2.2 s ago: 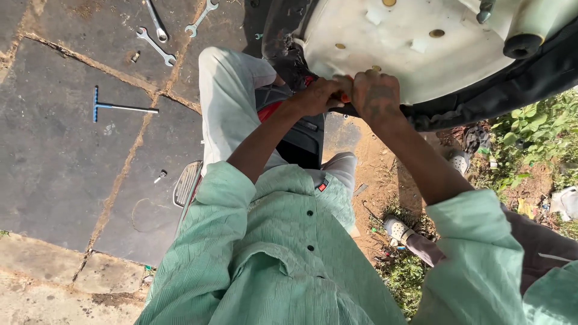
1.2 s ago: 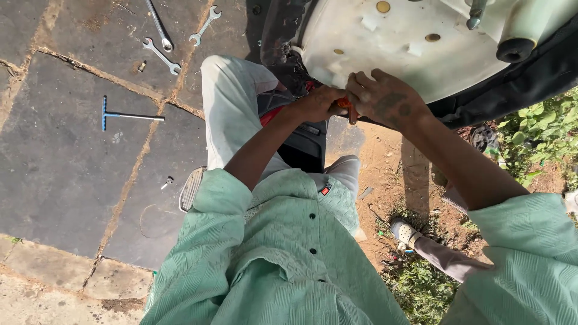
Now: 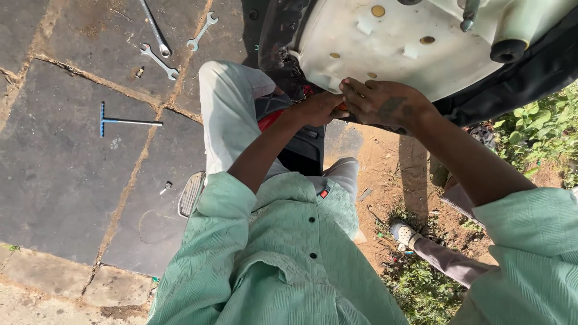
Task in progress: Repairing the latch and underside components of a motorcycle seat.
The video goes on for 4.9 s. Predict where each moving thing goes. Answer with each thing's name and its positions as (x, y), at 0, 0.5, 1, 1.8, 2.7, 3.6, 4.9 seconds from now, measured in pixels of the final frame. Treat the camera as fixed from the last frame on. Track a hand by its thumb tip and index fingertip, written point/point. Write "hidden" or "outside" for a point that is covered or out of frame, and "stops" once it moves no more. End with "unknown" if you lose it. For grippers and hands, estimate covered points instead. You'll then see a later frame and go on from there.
red and orange handled pliers: (341, 107) (346, 107) (346, 108) (342, 96) (332, 117) (340, 100) (342, 99)
left hand: (347, 114)/(346, 105) (343, 116)/(346, 106) (340, 115)/(348, 100) (345, 111)/(348, 96) (338, 118)/(334, 115) (338, 111)/(335, 107) (338, 113)/(346, 105)
right hand: (375, 107)/(349, 98) (360, 107)/(350, 85) (364, 112)/(359, 87) (362, 91)/(350, 80) (326, 119)/(335, 102) (335, 75)/(329, 72) (354, 103)/(348, 90)

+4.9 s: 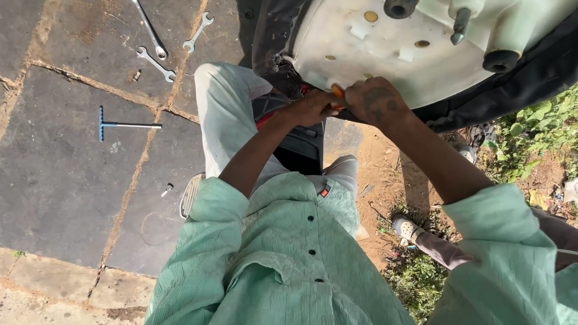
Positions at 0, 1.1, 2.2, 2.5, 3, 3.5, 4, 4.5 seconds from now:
red and orange handled pliers: (338, 97) (333, 102) (337, 107) (334, 109) (330, 111) (325, 113) (338, 97) (335, 97)
left hand: (335, 111)/(342, 102) (332, 111)/(334, 107) (339, 101)/(337, 105) (342, 81)/(343, 84) (362, 77)/(353, 89) (343, 105)/(330, 89) (339, 91)/(340, 93) (335, 90)/(338, 93)
right hand: (350, 100)/(344, 88) (339, 116)/(345, 104) (345, 116)/(335, 103) (334, 106)/(336, 94) (340, 93)/(339, 84) (332, 107)/(335, 95) (332, 94)/(337, 88) (331, 100)/(340, 68)

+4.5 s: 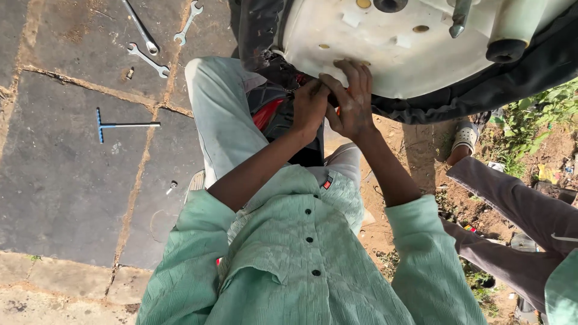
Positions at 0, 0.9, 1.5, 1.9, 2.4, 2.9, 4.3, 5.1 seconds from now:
red and orange handled pliers: (333, 94) (327, 93) (328, 96) (329, 98) (330, 100) (316, 90) (344, 81) (323, 96)
left hand: (333, 87)/(337, 90) (325, 94)/(326, 91) (323, 82)/(326, 82) (333, 79)/(336, 88) (331, 78)/(332, 80) (313, 75)/(311, 76) (345, 74)/(342, 85) (323, 100)/(325, 98)
right hand: (329, 99)/(335, 66) (321, 110)/(324, 97) (319, 102)/(322, 89) (323, 98)/(318, 90) (327, 77)/(314, 71) (320, 84)/(327, 70) (334, 90)/(350, 71) (317, 110)/(320, 91)

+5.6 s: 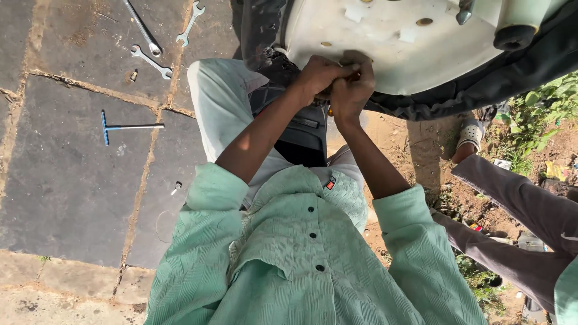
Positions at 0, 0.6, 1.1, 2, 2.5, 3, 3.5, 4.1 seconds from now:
red and orange handled pliers: (336, 95) (338, 100) (340, 103) (356, 95) (333, 108) (334, 98) (335, 90) hidden
left hand: (353, 68)/(349, 79) (341, 111)/(338, 91) (337, 99)/(340, 96) (359, 84)/(351, 86) (335, 112)/(334, 100) (341, 88)/(339, 85) (355, 70)/(349, 72) (328, 87)/(330, 82)
right hand: (342, 80)/(341, 61) (348, 69)/(337, 80) (332, 108)/(330, 88) (352, 86)/(370, 72) (342, 114)/(338, 97) (332, 102)/(329, 92) (336, 79)/(335, 74) (318, 98)/(328, 76)

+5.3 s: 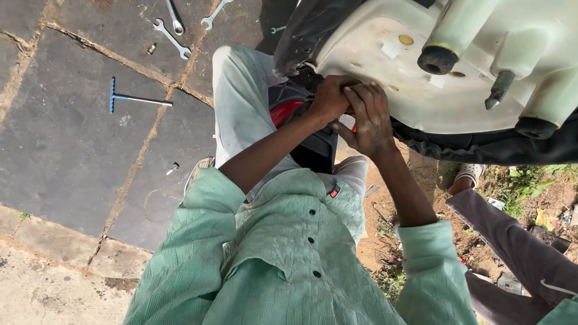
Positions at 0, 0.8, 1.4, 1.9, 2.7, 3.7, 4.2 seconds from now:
red and orange handled pliers: (353, 123) (355, 133) hidden hidden hidden (355, 98) (352, 95)
left hand: (356, 92)/(359, 87) (361, 151)/(368, 87) (362, 143)/(375, 93) (367, 109)/(383, 98) (365, 120)/(371, 114) (319, 106)/(318, 83) (318, 110)/(323, 96)
right hand: (339, 117)/(358, 79) (361, 122)/(364, 121) (366, 129)/(369, 122) (346, 120)/(350, 107) (357, 132)/(358, 135) (362, 103)/(364, 90) (359, 101)/(356, 86)

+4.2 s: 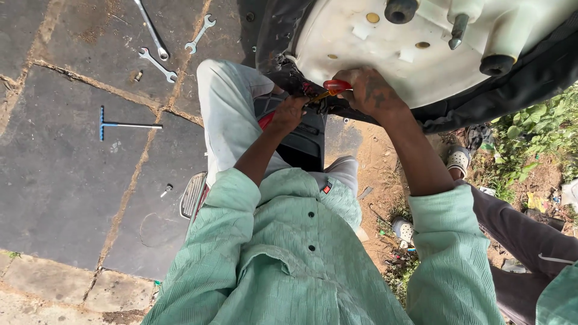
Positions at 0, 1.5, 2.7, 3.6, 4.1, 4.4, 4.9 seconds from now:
red and orange handled pliers: (332, 88) (335, 90) (329, 87) (329, 101) (333, 95) (328, 88) (331, 88)
left hand: (304, 111)/(308, 97) (325, 103)/(320, 99) (327, 101)/(328, 89) (321, 105)/(323, 99) stops
right hand: (340, 92)/(335, 79) (354, 93)/(321, 80) (339, 99)/(333, 85) (333, 102)/(340, 84) (344, 96)/(338, 78) (328, 91)/(343, 90) (334, 92)/(347, 91)

